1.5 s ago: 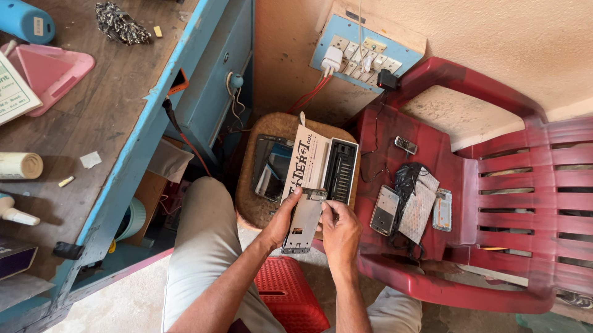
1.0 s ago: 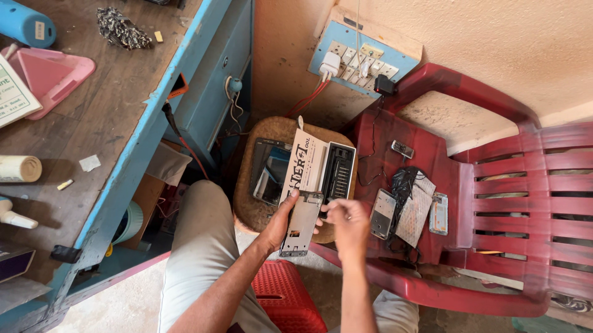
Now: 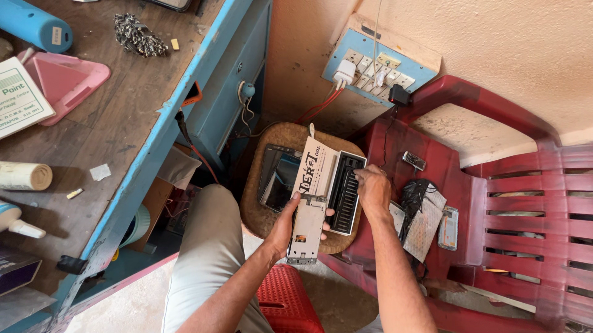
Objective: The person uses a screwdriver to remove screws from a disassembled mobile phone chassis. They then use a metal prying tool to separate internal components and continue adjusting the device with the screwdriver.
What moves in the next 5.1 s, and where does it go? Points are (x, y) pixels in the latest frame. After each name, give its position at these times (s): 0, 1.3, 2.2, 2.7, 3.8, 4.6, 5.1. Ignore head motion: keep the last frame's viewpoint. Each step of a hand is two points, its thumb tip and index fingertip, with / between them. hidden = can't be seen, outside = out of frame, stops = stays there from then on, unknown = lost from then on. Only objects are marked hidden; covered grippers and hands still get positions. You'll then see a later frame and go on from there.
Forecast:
small metal screwdriver bit: hidden hidden hidden hidden (353, 207) (333, 222) (326, 215)
left hand: (295, 193)/(325, 198) (295, 193)/(324, 197) (294, 194)/(324, 200) (295, 194)/(324, 200) (295, 194)/(324, 200) (296, 198)/(327, 217) (296, 201)/(323, 211)
right hand: (363, 178)/(355, 171) (373, 186)/(372, 181) (365, 201)/(363, 194) (358, 209)/(354, 203) (352, 209)/(352, 208) (344, 222)/(344, 215) (328, 220)/(327, 214)

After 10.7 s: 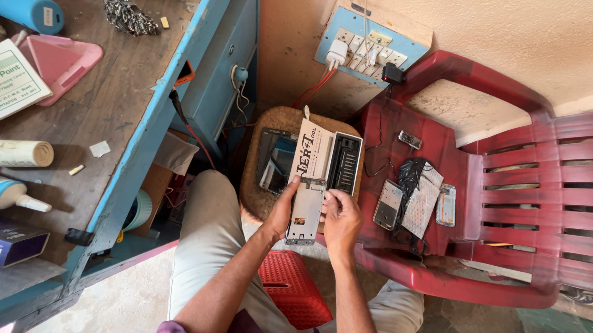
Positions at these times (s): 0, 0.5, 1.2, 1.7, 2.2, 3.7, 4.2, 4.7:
small metal screwdriver bit: (326, 191) (335, 197) (336, 200) (334, 200) (333, 199) (332, 200) (350, 199) (353, 192)
left hand: (295, 177)/(323, 186) (297, 177)/(333, 187) (298, 180)/(336, 188) (300, 181)/(335, 187) (310, 192)/(332, 188) (313, 193)/(332, 188) (303, 184)/(324, 182) (284, 171)/(314, 172)
right hand: (328, 195)/(328, 191) (341, 201)/(338, 198) (337, 205)/(336, 202) (334, 207)/(337, 202) (333, 204)/(336, 200) (334, 207)/(335, 200) (354, 211)/(352, 195) (354, 193)/(356, 189)

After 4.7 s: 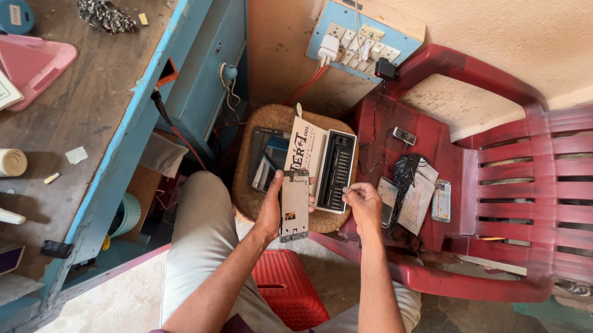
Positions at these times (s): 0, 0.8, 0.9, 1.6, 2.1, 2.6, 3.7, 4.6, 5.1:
silver phone chassis: (295, 205) (295, 206) (295, 207) (296, 205) (295, 205) (295, 204) (295, 209) (309, 255) (308, 249)
small metal screwdriver bit: hidden hidden hidden hidden hidden (349, 202) (368, 206) (339, 242) (334, 227)
left hand: (276, 170)/(307, 171) (279, 171)/(308, 174) (278, 171)/(308, 174) (280, 170)/(310, 172) (278, 169)/(307, 171) (277, 169)/(307, 173) (281, 174)/(313, 178) (300, 214)/(336, 225) (299, 212)/(332, 214)
right hand: (348, 190)/(350, 186) (344, 186)/(345, 179) (347, 190)/(342, 182) (352, 198)/(351, 192) (355, 195)/(352, 188) (350, 204)/(349, 198) (368, 212)/(370, 210) (345, 247)/(345, 239) (336, 233)/(333, 228)

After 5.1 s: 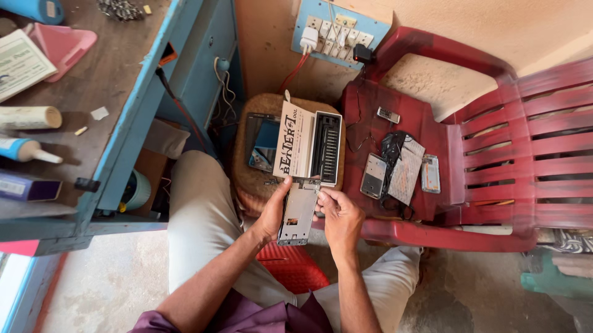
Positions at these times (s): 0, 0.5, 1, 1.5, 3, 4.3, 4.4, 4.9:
small metal screwdriver bit: (321, 190) (319, 187) (318, 188) (318, 187) (320, 186) (339, 186) (336, 186) (330, 190)
left hand: (287, 177)/(319, 181) (290, 179)/(318, 180) (292, 180)/(317, 177) (299, 185)/(316, 177) (288, 172)/(318, 180) (284, 166)/(320, 174) stops
right hand: (322, 195)/(320, 191) (320, 191)/(319, 188) (319, 190)/(318, 188) (319, 189)/(317, 188) (321, 191)/(322, 187) (344, 190)/(340, 191) (342, 191)/(336, 191) (332, 193)/(331, 191)

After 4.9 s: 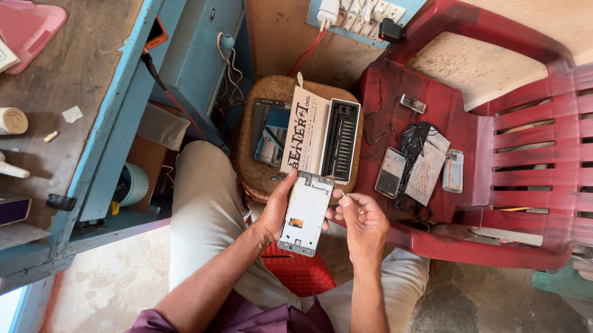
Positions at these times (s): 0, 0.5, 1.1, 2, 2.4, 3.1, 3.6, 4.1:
small metal screwdriver bit: (344, 195) (340, 199) (337, 202) (335, 201) (334, 200) (337, 198) (364, 198) (374, 189)
left hand: (294, 167)/(337, 185) (291, 170)/(332, 182) (292, 173)/(334, 183) (293, 173)/(333, 182) (293, 172)/(333, 187) (295, 171)/(334, 192) (292, 167)/(326, 176) (292, 167)/(323, 178)
right hand: (347, 200)/(345, 197) (344, 206)/(345, 202) (342, 208)/(345, 203) (336, 208)/(339, 202) (337, 207)/(338, 201) (341, 204)/(339, 200) (365, 204)/(368, 200) (376, 190)/(375, 185)

